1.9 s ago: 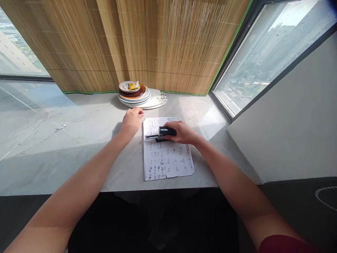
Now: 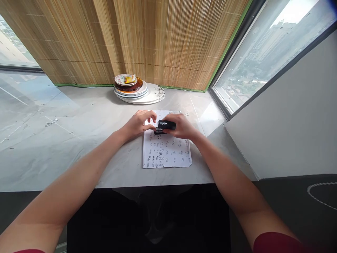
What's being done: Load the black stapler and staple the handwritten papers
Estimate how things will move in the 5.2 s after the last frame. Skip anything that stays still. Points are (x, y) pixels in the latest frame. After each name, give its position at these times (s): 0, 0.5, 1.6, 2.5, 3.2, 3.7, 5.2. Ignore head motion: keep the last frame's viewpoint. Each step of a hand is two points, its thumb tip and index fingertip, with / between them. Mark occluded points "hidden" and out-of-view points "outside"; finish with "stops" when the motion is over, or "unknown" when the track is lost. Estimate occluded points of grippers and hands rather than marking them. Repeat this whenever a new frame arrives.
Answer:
black stapler with orange button: (167, 127) (164, 128) (176, 136) (187, 123) (182, 124) (177, 125) (175, 127)
handwritten white papers: (167, 141) (167, 141) (165, 149) (156, 151) (156, 155) stops
left hand: (155, 127)/(154, 122) (155, 129)/(155, 123) (155, 126)/(159, 124) (152, 128)/(156, 126) (155, 138)/(174, 137) (154, 140)/(172, 137) (152, 139)/(172, 137)
right hand: (163, 131)/(164, 127) (160, 133)/(161, 129) (180, 140)/(178, 137) (184, 128)/(187, 124) (175, 131)/(174, 125) (169, 127)/(169, 127) (166, 130)/(168, 132)

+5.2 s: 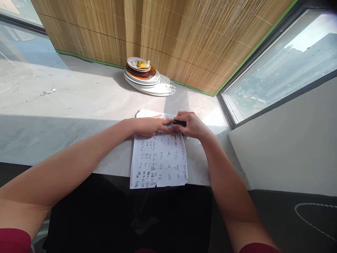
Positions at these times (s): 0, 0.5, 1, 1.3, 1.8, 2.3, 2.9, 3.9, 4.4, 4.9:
black stapler with orange button: (181, 124) (186, 123) (194, 113) (186, 110) (186, 133) (195, 137) (140, 126) (180, 134) stops
handwritten white papers: (159, 149) (159, 149) (159, 149) (158, 148) (179, 151) (188, 150) (133, 145) (174, 150) stops
left hand: (156, 132)/(176, 134) (155, 131)/(176, 134) (159, 129)/(174, 128) (157, 125)/(168, 128) (144, 102)/(152, 106) (138, 98)/(144, 102) (114, 84)/(121, 87) (161, 120)/(164, 120) stops
right hand: (173, 125)/(175, 128) (179, 123)/(177, 122) (192, 113)/(198, 116) (183, 108)/(188, 114) (181, 134)/(185, 134) (184, 118)/(184, 112) (131, 107)/(130, 99) (183, 121)/(179, 118) (188, 123)/(184, 124) (186, 121)/(185, 122)

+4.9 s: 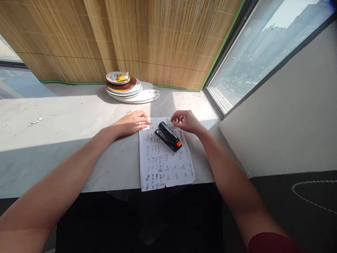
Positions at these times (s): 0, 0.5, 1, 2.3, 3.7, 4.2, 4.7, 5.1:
black stapler with orange button: (168, 136) (164, 129) (163, 131) (160, 132) (173, 113) (164, 135) stops
handwritten white papers: (165, 153) (165, 147) (157, 150) stops
small strip of silver staples: hidden hidden hidden hidden (141, 114) (144, 116) (148, 118) (152, 119)
left hand: (147, 126)/(150, 126) (145, 128)/(148, 121) (142, 126)/(148, 123) (141, 123)/(146, 123) (143, 119)/(149, 110) (151, 116)/(154, 118) (153, 116)/(151, 127) (148, 110)/(150, 123)
right hand: (171, 123)/(171, 124) (162, 132)/(157, 128) (166, 136)/(162, 129) (163, 132)/(160, 126) (170, 116)/(167, 108) (160, 138)/(155, 132) (159, 130)/(149, 123) (162, 124)/(152, 121)

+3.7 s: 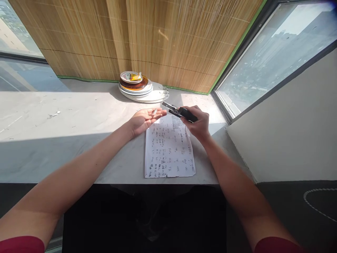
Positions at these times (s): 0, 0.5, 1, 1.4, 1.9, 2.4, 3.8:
black stapler with orange button: (184, 114) (174, 135) (172, 136) (172, 136) (172, 136) (172, 136) (177, 126)
small strip of silver staples: (153, 112) (157, 115) (161, 117) (166, 118) (139, 111) hidden hidden
left hand: (155, 117)/(162, 109) (163, 115)/(166, 118) (167, 115)/(163, 126) (162, 109)/(162, 122) (141, 112)/(142, 111) (152, 108)/(154, 108) (166, 129)/(167, 125)
right hand: (182, 117)/(179, 109) (172, 137)/(167, 131) (172, 129)/(162, 121) (175, 123)/(167, 120) (192, 114)/(189, 111) (190, 111)/(185, 112) (176, 130)/(174, 125)

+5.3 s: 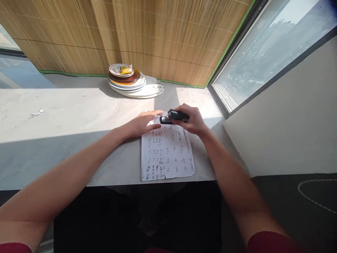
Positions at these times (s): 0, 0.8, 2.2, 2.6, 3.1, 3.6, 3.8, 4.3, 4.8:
black stapler with orange button: (176, 117) (182, 120) (174, 122) (174, 122) (166, 125) stops
handwritten white papers: (167, 148) (151, 152) stops
left hand: (160, 128)/(164, 120) (160, 138)/(171, 131) (161, 140)/(172, 132) (161, 139)/(172, 132) (162, 140)/(170, 135) stops
right hand: (171, 121)/(170, 114) (178, 123)/(173, 117) (171, 117)/(164, 107) (175, 107)/(169, 90) (164, 116)/(156, 114) (166, 113)/(159, 112) (166, 113)/(158, 113) (166, 115)/(159, 116) (164, 116)/(157, 118)

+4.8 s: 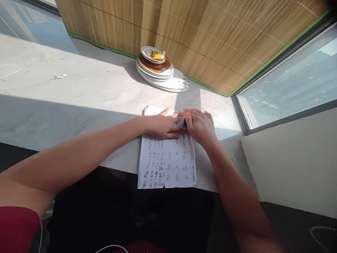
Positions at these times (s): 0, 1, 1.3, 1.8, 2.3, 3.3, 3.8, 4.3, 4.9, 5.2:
black stapler with orange button: (186, 123) (199, 123) (204, 117) (178, 120) (200, 137) (144, 118) (179, 136) (181, 132) (211, 122) (208, 122)
handwritten white papers: (167, 149) (167, 149) (167, 149) (167, 149) (192, 154) (133, 148) (169, 159) (169, 156) (169, 149) (169, 149)
left hand: (178, 138)/(188, 135) (178, 138)/(190, 133) (177, 136)/(189, 126) (167, 103)/(175, 104) (163, 99)/(169, 101) (149, 80)/(153, 78) (168, 107)/(173, 110) (171, 115)/(175, 114) (171, 115)/(175, 112) (175, 131)/(182, 127)
right hand: (189, 113)/(178, 114) (192, 124)/(189, 116) (199, 121)/(203, 120) (177, 123)/(184, 125) (209, 127)/(205, 128) (138, 100)/(143, 89) (172, 115)/(173, 104) (184, 116)/(179, 114) (208, 122)/(208, 120) (205, 123)/(206, 121)

